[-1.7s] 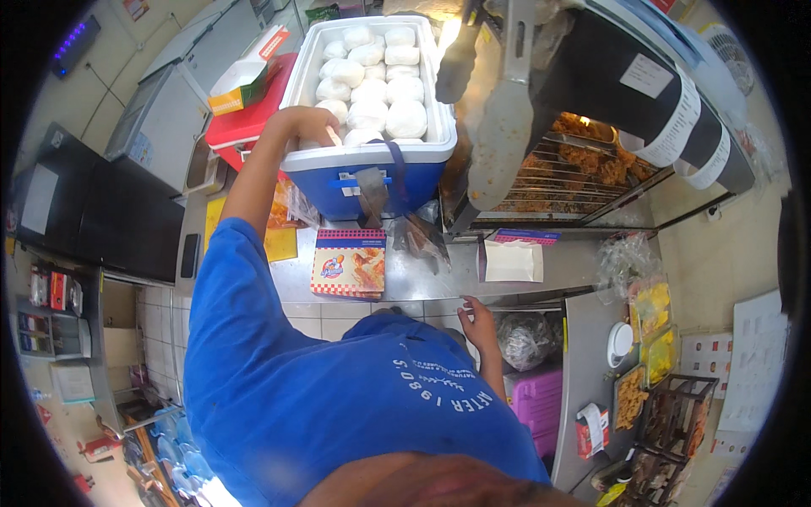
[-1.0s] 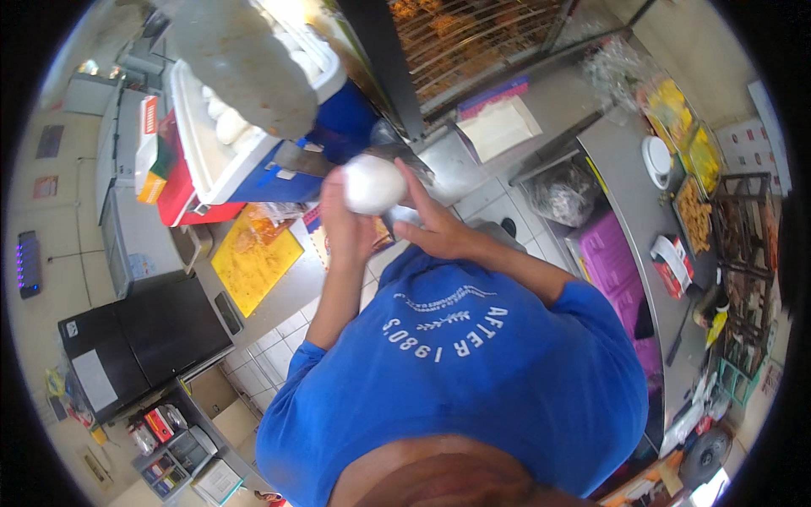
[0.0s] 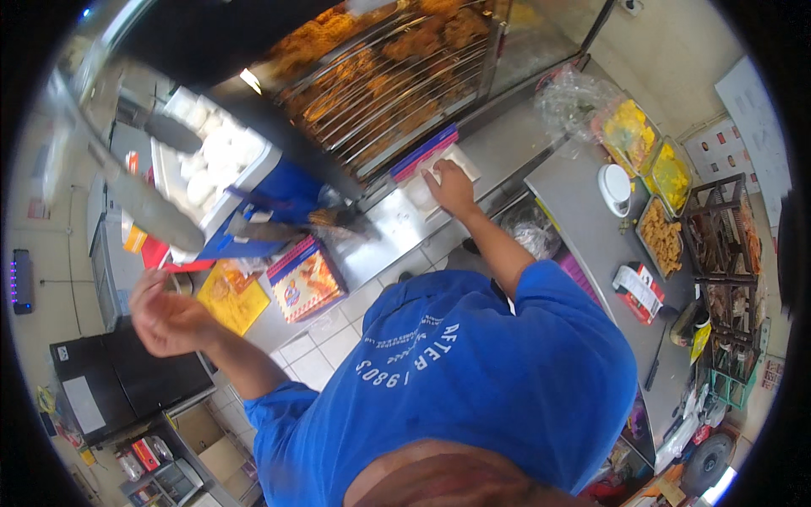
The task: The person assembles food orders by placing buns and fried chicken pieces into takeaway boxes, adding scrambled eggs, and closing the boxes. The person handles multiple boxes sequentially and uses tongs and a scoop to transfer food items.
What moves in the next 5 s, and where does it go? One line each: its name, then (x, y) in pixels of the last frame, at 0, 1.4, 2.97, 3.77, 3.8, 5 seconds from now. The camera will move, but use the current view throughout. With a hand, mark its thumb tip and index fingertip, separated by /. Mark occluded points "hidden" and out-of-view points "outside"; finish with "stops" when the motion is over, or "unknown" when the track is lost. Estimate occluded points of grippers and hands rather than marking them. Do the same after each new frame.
metal tongs: (120, 165) (318, 344) (542, 15) (570, 62) (568, 66) (423, 200)
fried chicken piece: hidden hidden hidden (552, 34) (550, 40) (455, 175)
sliding glass warmer door: hidden (450, 53) (433, 63) stops
left hand: (143, 313)/(155, 287) (297, 494)/(232, 431) (497, 214)/(494, 205) (482, 229)/(480, 226) (481, 230)/(478, 228) (486, 247)/(460, 230)
right hand: (427, 174)/(437, 167) (541, 24)/(551, 18) (571, 35)/(570, 3) (580, 76)/(587, 68) (582, 84)/(587, 76) (461, 260)/(437, 187)

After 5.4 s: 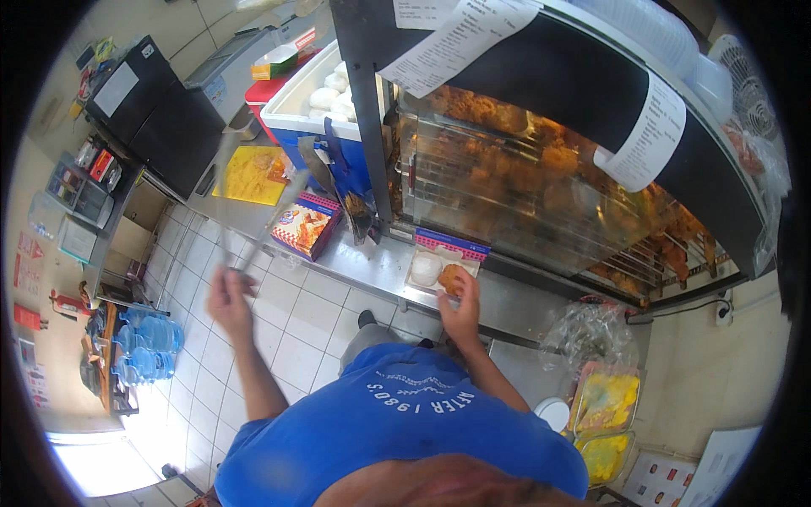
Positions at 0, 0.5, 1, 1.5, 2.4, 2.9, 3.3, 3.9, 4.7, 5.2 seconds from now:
white wrapped bun: (424, 269) (424, 269) (424, 269) (424, 269) (424, 269) (424, 269) (437, 280) (504, 420) (513, 426) (513, 426)
takeaway box with purple and pink lid: (444, 269) (446, 271) (446, 271) (446, 271) (446, 271) (440, 265) (449, 289) (508, 436) stops
metal tongs: (247, 209) (142, 67) (304, 34) (297, 64) (297, 64) (297, 64) (297, 64) (297, 64) hidden hidden
fried chicken piece: (452, 278) (452, 278) (452, 278) (452, 278) (452, 278) (452, 278) (460, 305) (505, 448) (511, 452) (511, 452)
sliding glass warmer door: (513, 184) (513, 184) (534, 197) (639, 234) (631, 230) (606, 227) stops
left hand: (231, 272)/(229, 257) (106, 50)/(95, 54) outside (342, 175)/(318, 163) (399, 176)/(367, 155) (388, 305)/(391, 304) (387, 300)/(390, 300) (454, 345)/(455, 344) (599, 381)/(620, 358) (585, 366)/(590, 359)
right hand: (438, 294)/(460, 269) (505, 245)/(541, 236) (556, 223)/(581, 204) (661, 271)/(675, 287) (590, 234)/(627, 240) (467, 273)/(478, 277) (479, 315)/(483, 310) (508, 461)/(506, 467) (581, 403)/(578, 405) (581, 401)/(579, 403)

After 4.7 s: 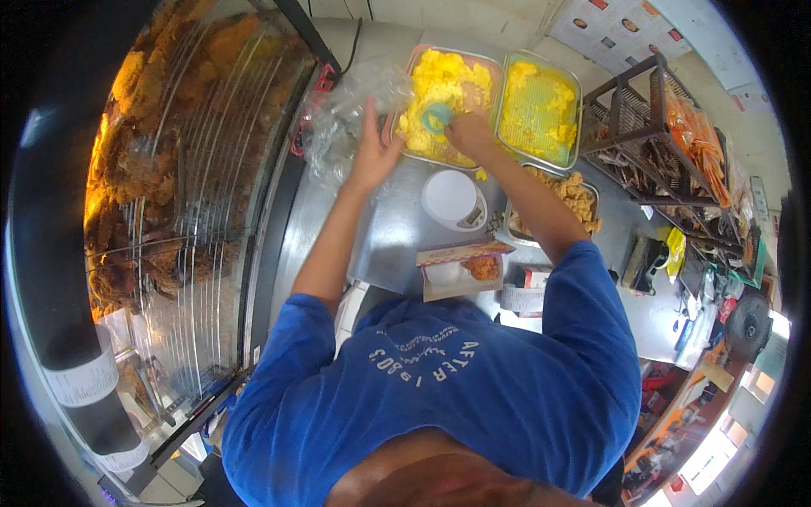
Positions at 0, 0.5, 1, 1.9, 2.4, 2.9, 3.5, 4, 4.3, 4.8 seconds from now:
light blue scoop: (437, 118) (417, 115) (429, 136) (435, 151) (419, 123) (422, 125) (414, 119) (410, 118) (410, 117) (418, 122)
left hand: (404, 134)/(376, 98) (394, 134)/(387, 124) (396, 135)/(390, 123) (438, 129)/(444, 139) (431, 127)/(411, 103) (437, 131)/(418, 104) (432, 123)/(407, 99) (429, 122)/(404, 100) (430, 122)/(405, 99) (436, 128)/(417, 103)
right hand: (448, 131)/(454, 132) (442, 137)/(446, 138) (447, 113)/(455, 112) (466, 154)/(466, 142) (451, 146)/(447, 151) (452, 146)/(449, 150) (453, 143)/(452, 147) (452, 141)/(449, 147) (451, 142)/(448, 146) (447, 146)/(447, 153)

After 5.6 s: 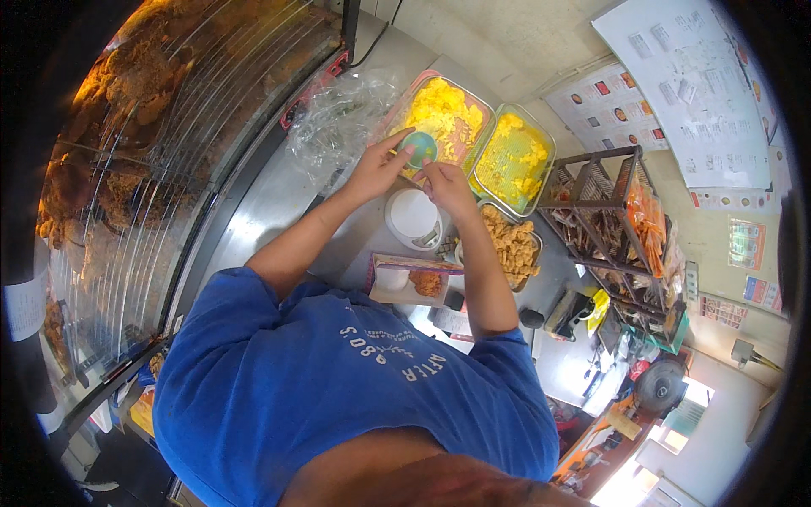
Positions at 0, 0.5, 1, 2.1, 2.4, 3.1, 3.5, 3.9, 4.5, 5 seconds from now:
light blue scoop: (418, 150) (410, 131) (408, 136) (412, 150) (420, 157) (413, 164) (417, 168) (402, 153) (480, 181) (428, 284)
portion of scrambled eggs: hidden hidden hidden hidden hidden hidden hidden (397, 155) (479, 180) (428, 287)
left hand: (412, 152)/(412, 137) (384, 160)/(377, 158) (380, 146)/(379, 135) (381, 150)/(385, 139) (384, 149)/(388, 138) (376, 148)/(383, 141) (379, 149)/(385, 143) (378, 148)/(380, 142) (336, 218)/(340, 218) (387, 318)/(390, 298)
right hand: (426, 161)/(420, 182) (418, 149)/(421, 150) (420, 154)/(423, 155) (430, 164)/(432, 165) (433, 170)/(437, 171) (436, 177)/(439, 177) (423, 187)/(426, 189) (405, 164)/(414, 175) (490, 204)/(479, 220) (433, 303)/(425, 313)

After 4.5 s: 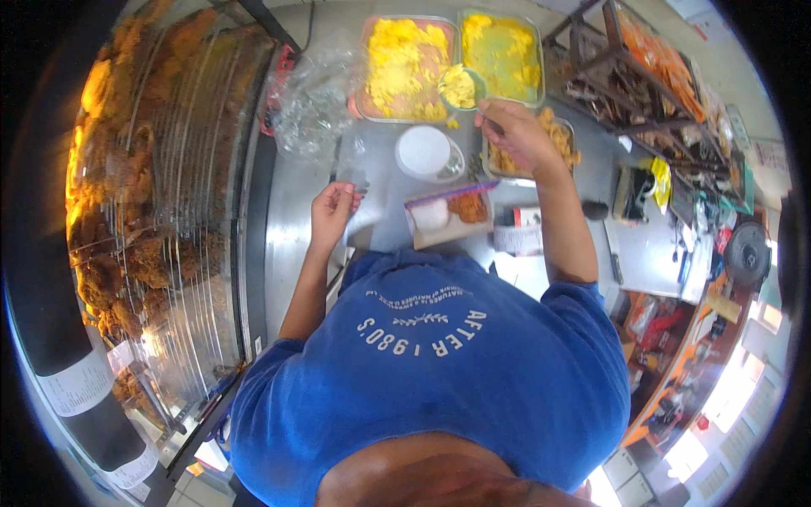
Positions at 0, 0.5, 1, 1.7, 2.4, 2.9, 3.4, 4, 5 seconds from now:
light blue scoop: (461, 87) (471, 212) (470, 206) (426, 90) stops
portion of scrambled eggs: (456, 86) (471, 216) (448, 228) stops
green sauce packet: hidden hidden hidden hidden hidden hidden hidden (297, 134) (285, 122)
left hand: (352, 188)/(357, 187) (445, 263)/(441, 242) (443, 258)/(437, 242) (341, 144)/(339, 137) (325, 88)/(313, 84) (303, 109)/(283, 106) (305, 111)/(288, 94) (294, 136)/(292, 143) (273, 137)/(278, 134)
right hand: (482, 104)/(479, 125) (482, 229)/(480, 243) (481, 234)/(484, 224) (467, 89)/(485, 71) (555, 206)/(551, 202) (533, 208)/(534, 202) (539, 222)/(540, 214) (526, 201)/(523, 194) (511, 234)/(510, 225)

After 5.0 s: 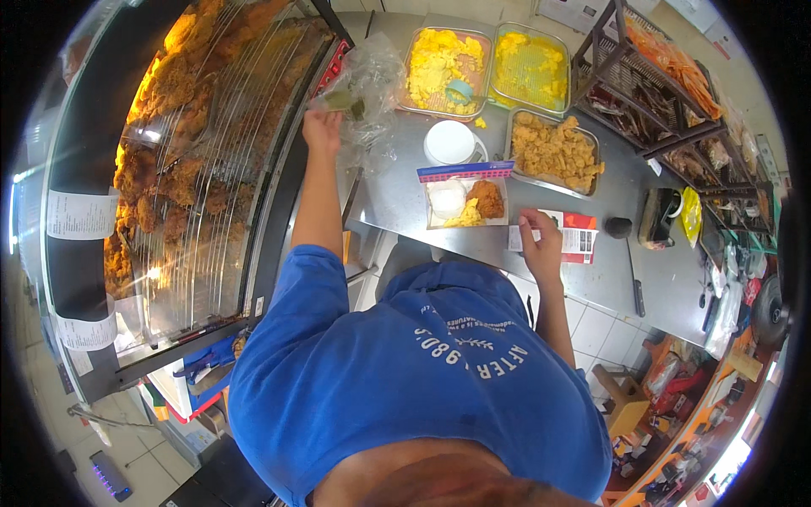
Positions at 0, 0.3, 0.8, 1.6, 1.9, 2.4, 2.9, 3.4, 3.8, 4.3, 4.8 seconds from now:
green sauce packet: (336, 100) (414, 179) (463, 193) (463, 193) (463, 193) (463, 193) (463, 193) hidden hidden hidden hidden
dark red sauce packet: hidden hidden hidden hidden hidden (657, 117) (485, 215) (457, 204) (457, 204) hidden hidden
left hand: (322, 109)/(328, 107) (370, 169)/(376, 168) (394, 199)/(397, 193) (480, 227)/(465, 201) (440, 224)/(438, 213) (415, 211)/(412, 204) (415, 212)/(412, 215) (444, 175)/(418, 153) (426, 178)/(406, 145) (407, 219)/(417, 200) (413, 216)/(413, 190)
right hand: (525, 222)/(525, 214) (470, 218)/(470, 201) (505, 213)/(516, 206) (646, 118)/(648, 113) (658, 110)/(657, 110) (669, 126)/(665, 124) (508, 203)/(503, 202) (472, 172)/(497, 158) (495, 178)/(508, 150) (512, 219)/(504, 197) (481, 195)/(470, 188)

